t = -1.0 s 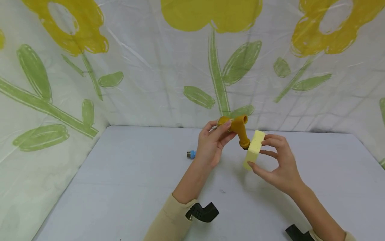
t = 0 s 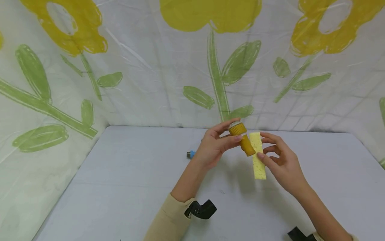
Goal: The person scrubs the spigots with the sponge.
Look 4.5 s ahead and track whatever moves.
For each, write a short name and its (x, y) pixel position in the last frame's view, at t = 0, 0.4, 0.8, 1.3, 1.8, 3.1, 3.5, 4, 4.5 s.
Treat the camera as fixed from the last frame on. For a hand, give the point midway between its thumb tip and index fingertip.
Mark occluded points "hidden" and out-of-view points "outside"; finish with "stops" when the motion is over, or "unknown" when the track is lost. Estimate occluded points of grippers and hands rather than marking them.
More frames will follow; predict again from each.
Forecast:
yellow spigot: (242, 139) (246, 142) (249, 146) (250, 148) (252, 149) (251, 150) (250, 150) (250, 153) (251, 154)
yellow sponge: (257, 155) (258, 154) (261, 150) (264, 148) (267, 146) (272, 142) (273, 140) (276, 141) (277, 141)
left hand: (237, 128) (240, 134) (245, 137) (245, 139) (248, 141) (246, 147) (246, 146) (244, 148) (244, 150)
right hand: (257, 145) (259, 143) (263, 140) (266, 138) (269, 136) (277, 135) (278, 136) (282, 134) (285, 132)

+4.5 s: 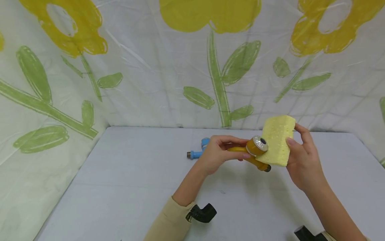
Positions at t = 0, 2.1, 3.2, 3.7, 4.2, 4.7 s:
yellow spigot: (251, 154) (244, 159) (241, 157) (237, 154) (234, 153) (234, 148)
yellow sponge: (277, 141) (279, 159) (275, 165) (272, 163) (269, 161) (266, 156)
left hand: (244, 150) (241, 156) (241, 153) (239, 149) (238, 145) (232, 138)
right hand: (285, 132) (275, 146) (264, 161) (262, 163) (259, 163) (257, 160)

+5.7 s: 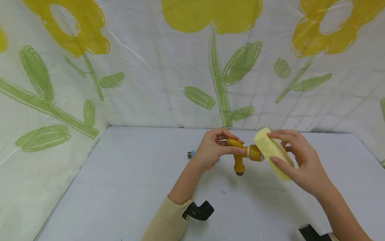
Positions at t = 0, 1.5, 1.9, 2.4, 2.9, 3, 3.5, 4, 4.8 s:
yellow spigot: (242, 153) (239, 149) (240, 150) (239, 149) (244, 145) (244, 145) (243, 140) (245, 141) (247, 145)
yellow sponge: (274, 153) (268, 148) (271, 148) (269, 147) (273, 145) (274, 144) (279, 142) (284, 141) (287, 141)
left hand: (238, 145) (236, 141) (238, 141) (237, 138) (239, 140) (238, 142) (237, 140) (241, 136) (245, 140)
right hand: (268, 148) (270, 148) (270, 146) (269, 144) (272, 140) (273, 139) (278, 136) (283, 134) (286, 134)

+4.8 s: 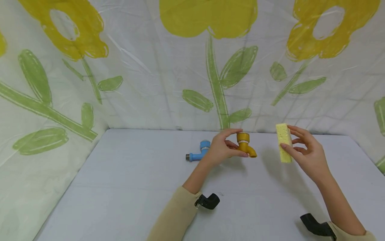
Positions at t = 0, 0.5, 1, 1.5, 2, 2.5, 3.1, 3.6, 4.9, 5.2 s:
yellow spigot: (244, 147) (245, 150) (246, 155) (245, 158) (245, 158) (240, 162) stops
yellow sponge: (284, 143) (287, 143) (286, 145) (287, 146) (284, 146) (273, 146) (259, 144) (246, 141) (240, 145) hidden
left hand: (243, 142) (245, 147) (246, 151) (246, 153) (246, 152) (232, 145) (203, 144) (195, 148) (195, 155) unknown
right hand: (282, 136) (285, 137) (284, 138) (284, 138) (281, 139) (271, 139) (255, 137) (242, 134) (235, 137) unknown

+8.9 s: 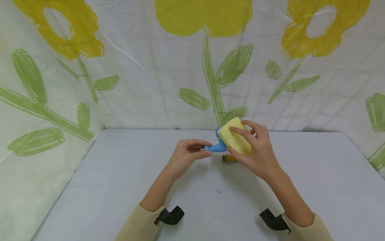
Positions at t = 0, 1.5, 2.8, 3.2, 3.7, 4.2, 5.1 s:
blue spigot: (220, 145) (213, 138) (211, 135) (211, 136) (212, 136) (210, 136) (207, 143)
yellow sponge: (235, 137) (231, 140) (223, 144) (225, 143) (225, 146) (222, 148) (221, 154)
left hand: (208, 149) (203, 144) (205, 144) (206, 144) (203, 137) (208, 143) (205, 141)
right hand: (227, 141) (223, 144) (216, 147) (217, 146) (220, 141) (218, 141) (218, 143)

